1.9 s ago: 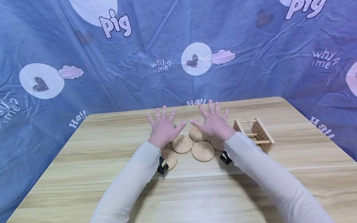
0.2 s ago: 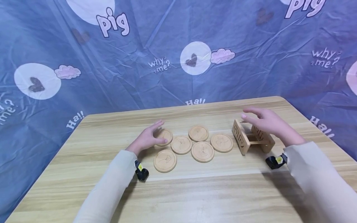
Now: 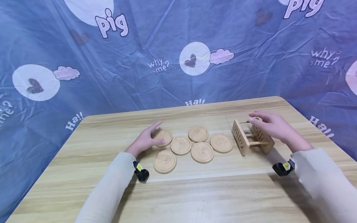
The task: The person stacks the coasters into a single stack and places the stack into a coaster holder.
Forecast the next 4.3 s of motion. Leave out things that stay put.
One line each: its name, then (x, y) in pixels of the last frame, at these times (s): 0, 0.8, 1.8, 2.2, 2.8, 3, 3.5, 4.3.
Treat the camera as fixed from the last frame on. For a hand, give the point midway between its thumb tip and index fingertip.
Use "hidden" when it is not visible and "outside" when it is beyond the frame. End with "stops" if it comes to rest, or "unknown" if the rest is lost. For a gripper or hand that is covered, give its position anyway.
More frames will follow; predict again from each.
left hand: (167, 131) (168, 134) (171, 136) (170, 137) (170, 136) (170, 136) (171, 136) (175, 132)
right hand: (255, 117) (264, 120) stops

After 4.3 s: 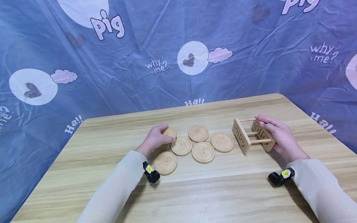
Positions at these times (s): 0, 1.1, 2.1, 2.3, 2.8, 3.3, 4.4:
round wooden coaster: (168, 135) (180, 143) stops
left hand: (174, 133) (186, 139) (189, 142) (189, 143) (189, 143) (188, 140) (171, 147)

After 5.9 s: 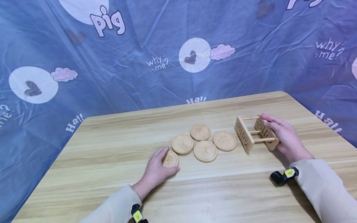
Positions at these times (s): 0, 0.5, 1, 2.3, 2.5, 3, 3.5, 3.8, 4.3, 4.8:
round wooden coaster: (168, 160) (168, 159) (167, 156) (172, 141) (174, 139) (180, 137) (184, 138) (184, 140) stops
left hand: (177, 158) (176, 158) (174, 155) (178, 138) (181, 136) (188, 134) (192, 136) (192, 138) (192, 140) (193, 141)

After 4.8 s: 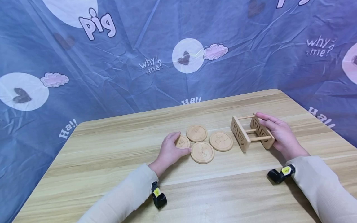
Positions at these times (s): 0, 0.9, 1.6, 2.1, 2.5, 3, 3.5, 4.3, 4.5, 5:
round wooden coaster: (202, 152) (202, 152) (204, 152) (205, 153) (207, 155) (208, 158) (208, 158) (208, 157) (206, 153) (197, 145)
left hand: (189, 142) (208, 140) (215, 146) (215, 149) (217, 151) (218, 155) (219, 156) (219, 155) (217, 152) (207, 144)

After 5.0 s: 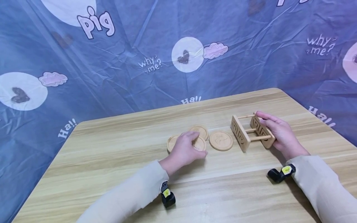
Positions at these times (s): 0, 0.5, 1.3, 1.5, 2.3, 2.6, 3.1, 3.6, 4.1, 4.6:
round wooden coaster: (196, 145) (186, 139) (179, 140) (179, 141) stops
left hand: (207, 143) (195, 139) (188, 138) (188, 139) (189, 140) (190, 137) (203, 126) (221, 129) (232, 135) (231, 135)

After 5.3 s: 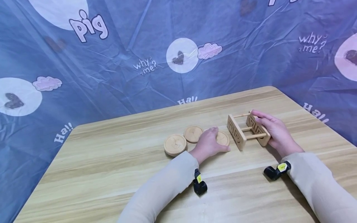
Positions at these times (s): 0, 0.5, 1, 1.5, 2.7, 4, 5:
round wooden coaster: (219, 140) (219, 140) (218, 138) (215, 136) (197, 136) (176, 141) (177, 141)
left hand: (228, 138) (228, 138) (227, 136) (223, 135) (206, 134) (183, 140) (184, 138)

